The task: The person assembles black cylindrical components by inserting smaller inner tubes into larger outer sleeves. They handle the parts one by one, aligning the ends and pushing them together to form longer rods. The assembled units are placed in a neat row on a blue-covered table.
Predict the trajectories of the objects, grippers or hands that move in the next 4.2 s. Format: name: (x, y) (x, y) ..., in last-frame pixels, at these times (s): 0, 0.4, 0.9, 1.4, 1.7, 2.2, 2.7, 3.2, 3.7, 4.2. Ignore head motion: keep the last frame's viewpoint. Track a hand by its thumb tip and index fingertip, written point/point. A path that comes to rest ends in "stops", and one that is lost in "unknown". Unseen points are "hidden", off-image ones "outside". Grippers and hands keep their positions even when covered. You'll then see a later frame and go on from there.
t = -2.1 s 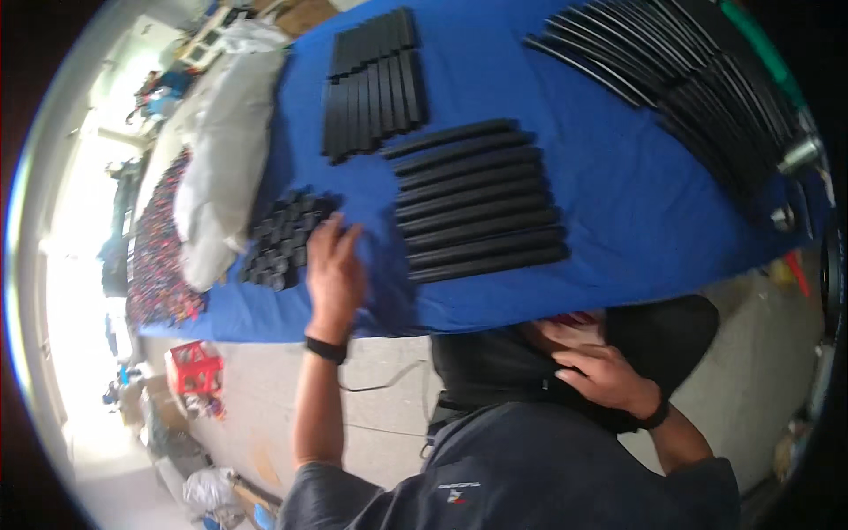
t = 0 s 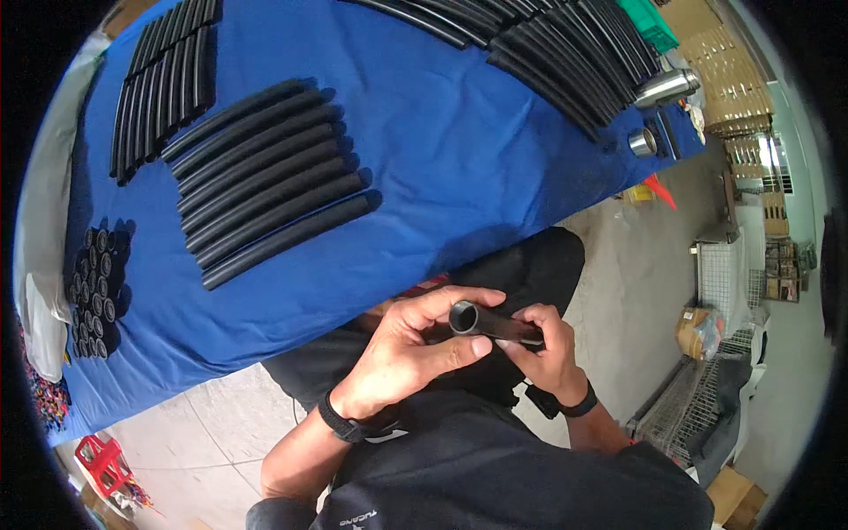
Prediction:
black plastic tube: (498, 326) (529, 321) (492, 289) (501, 317) (498, 324) (479, 307) (523, 273) (529, 274) (475, 302) (427, 307)
black plastic end cap: hidden hidden hidden hidden hidden hidden (394, 257) (421, 284) (368, 260) (349, 220)
left hand: (491, 348)/(497, 300) (479, 346)/(490, 298) (498, 320)/(498, 269) (517, 355)/(523, 305) (501, 363)/(515, 314) (489, 336)/(494, 292) (370, 233)/(385, 207) (382, 228)/(433, 252) (314, 208)/(383, 222) (279, 182)/(360, 190)
right hand: (502, 340)/(522, 314) (500, 331)/(509, 302) (512, 305)/(495, 312) (489, 318)/(498, 295) (506, 307)/(515, 287) (488, 317)/(500, 295) (508, 316)/(508, 302) (511, 319)/(509, 299) (479, 348)/(477, 325) (460, 337)/(426, 336)

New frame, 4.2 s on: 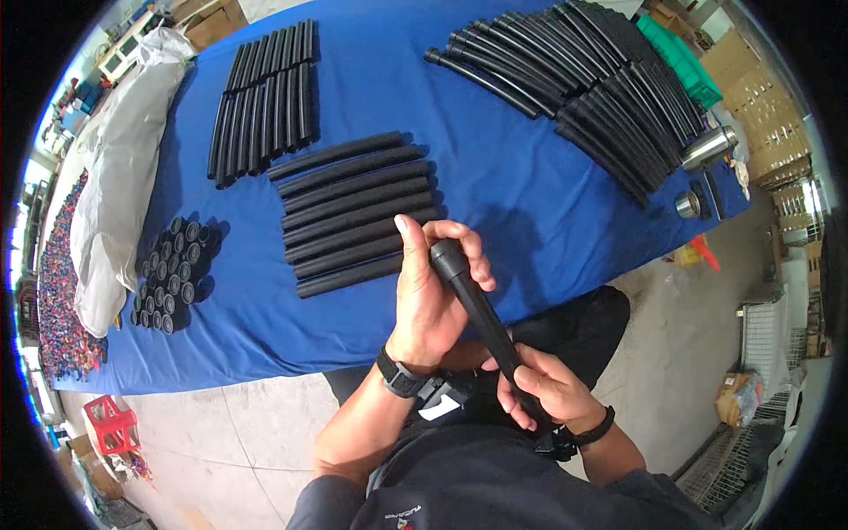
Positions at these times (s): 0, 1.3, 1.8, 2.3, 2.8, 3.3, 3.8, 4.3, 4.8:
black plastic tube: (494, 337) (454, 336) (454, 328) (455, 322) (464, 324) (455, 325) (468, 344) (454, 337) (506, 282)
black plastic end cap: (448, 258) hidden hidden hidden hidden hidden hidden hidden (474, 211)
left hand: (391, 220)/(456, 237) (366, 222)/(397, 267) (375, 219)/(398, 260) (378, 223)/(411, 249) (388, 225)/(419, 249) (397, 229)/(417, 255) (384, 231)/(412, 263) (368, 227)/(392, 267) (471, 163)/(485, 202)
right hand: (516, 366)/(488, 365) (477, 378)/(482, 390) (473, 378)/(486, 351) (484, 372)/(486, 355) (490, 387)/(484, 380) (484, 375)/(490, 336) (492, 396)/(486, 388) (475, 394)/(475, 381) (500, 345)/(504, 340)

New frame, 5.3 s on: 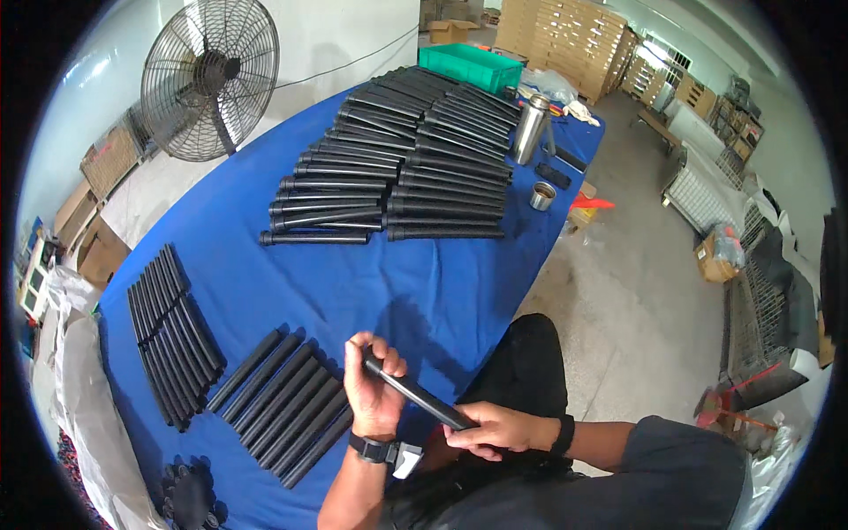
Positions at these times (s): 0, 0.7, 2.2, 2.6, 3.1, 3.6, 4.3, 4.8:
black plastic tube: (421, 397) (447, 363) (438, 368) (437, 362) (437, 364) (434, 356) stops
black plastic end cap: (370, 360) (404, 298) (402, 301) (405, 301) stops
small steel thermos cup: (542, 197) (542, 197) (570, 301) (629, 402) (630, 402) (614, 406) (586, 411) (657, 395)
left hand: (344, 340)/(366, 334) (395, 302)/(424, 308) (398, 306)/(424, 315) (398, 307)/(425, 314) (400, 305)/(425, 315) (402, 307)/(427, 315) (399, 299)/(426, 312) (408, 300)/(432, 315)
right hand: (450, 440)/(451, 440) (546, 217)/(573, 193) (582, 363)/(554, 244) (684, 415)/(588, 375) (608, 422)/(605, 364) (624, 428)/(644, 335) (617, 431)/(667, 318) (638, 432)/(687, 316)

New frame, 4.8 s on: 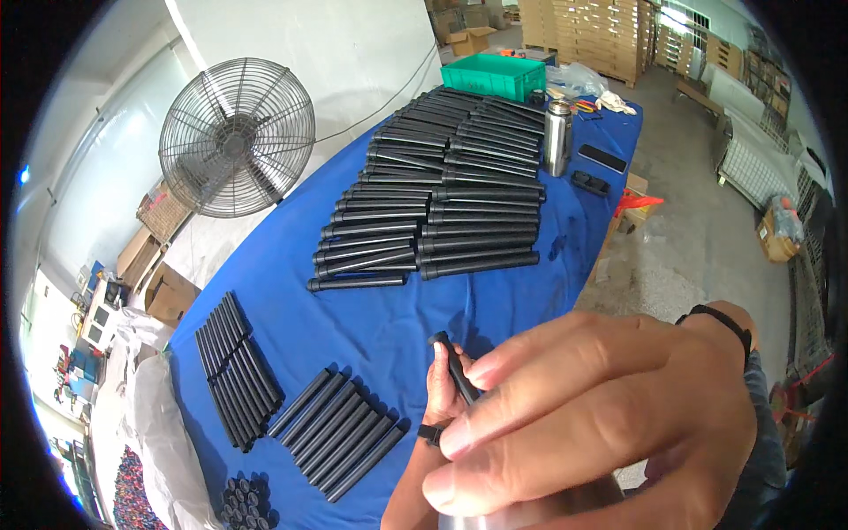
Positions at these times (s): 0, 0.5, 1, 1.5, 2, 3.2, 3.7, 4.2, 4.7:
black plastic end cap: (440, 339) (440, 341) (439, 342) (439, 344) (434, 327) (421, 322) stops
small steel thermos cup: (530, 511) hidden hidden hidden (669, 336) (547, 94) (548, 99) (549, 95) (552, 93)
left hand: (438, 340)/(462, 353) (438, 345)/(462, 355) (436, 343)/(462, 370) (433, 349)/(460, 371) (421, 328)/(446, 340) (409, 328)/(439, 332) stops
right hand: outside/(475, 487) outside/(490, 516) outside unknown

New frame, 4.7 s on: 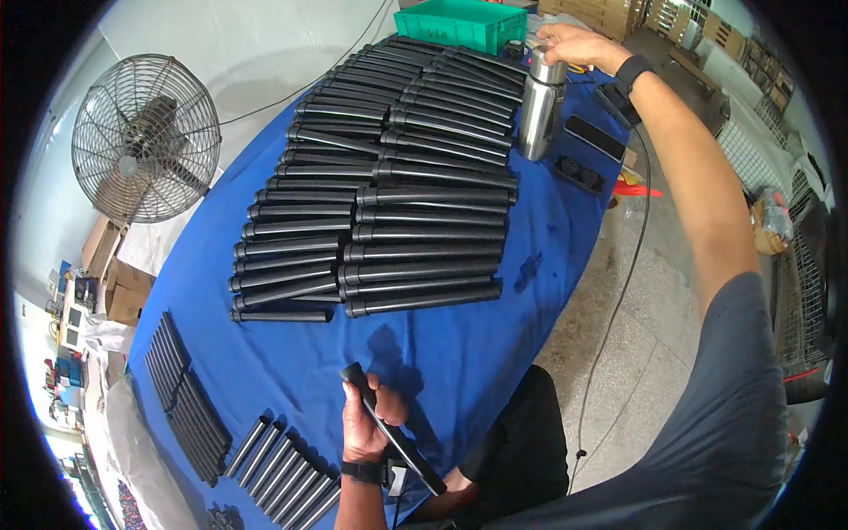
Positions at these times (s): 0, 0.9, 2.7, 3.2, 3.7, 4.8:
black plastic tube: (395, 435) (393, 436) (396, 432) (406, 418) (397, 433) (384, 515)
black plastic end cap: (351, 374) (351, 374) (356, 377) (367, 359) (328, 395) (312, 495)
left hand: (340, 381)/(375, 386) (338, 382)/(373, 385) (351, 386)/(382, 386) (359, 370)/(387, 375) (329, 400)/(358, 398) (301, 491)/(320, 498)

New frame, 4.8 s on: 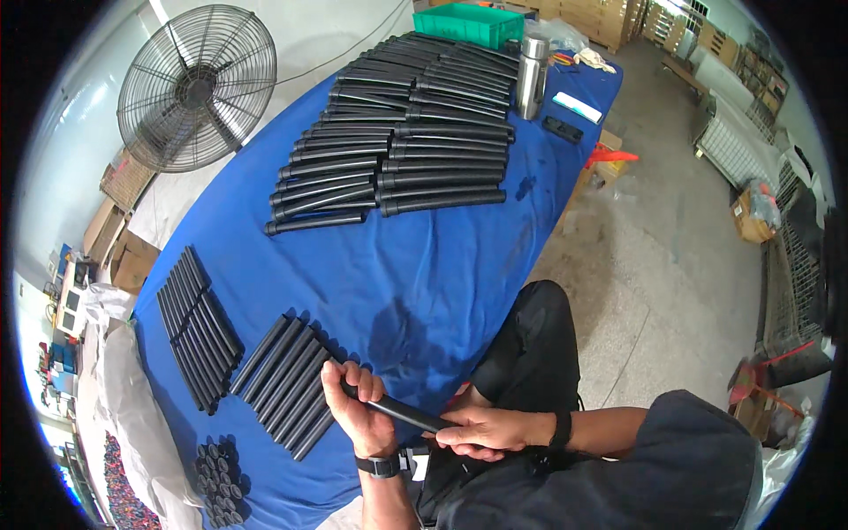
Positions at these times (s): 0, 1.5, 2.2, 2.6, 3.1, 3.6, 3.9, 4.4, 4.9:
black plastic tube: (401, 412) (432, 330) (428, 315) (394, 195) (358, 114) (356, 119) (344, 139) (344, 139) hidden
black plastic end cap: (333, 368) (370, 293) (379, 286) (349, 179) (316, 118) (318, 119) hidden hidden hidden
black plastic tube: (315, 435) (315, 435) (315, 435) (315, 435) (315, 435) (315, 435) (315, 435) (315, 435) (333, 414)
left hand: (322, 365)/(340, 375) (355, 278)/(376, 287) (362, 270)/(375, 279) (342, 276)/(372, 255) (368, 265)/(394, 252) (378, 259)/(402, 250) (383, 254)/(407, 249) (396, 253)/(417, 272) (348, 442)/(327, 420)
right hand: (438, 435)/(449, 447) (460, 359)/(467, 352) (449, 344)/(460, 338) (433, 224)/(440, 216) (368, 122)/(373, 110) (375, 124)/(377, 107) (375, 138)/(374, 129) (432, 239)/(427, 239) (425, 257)/(422, 252)

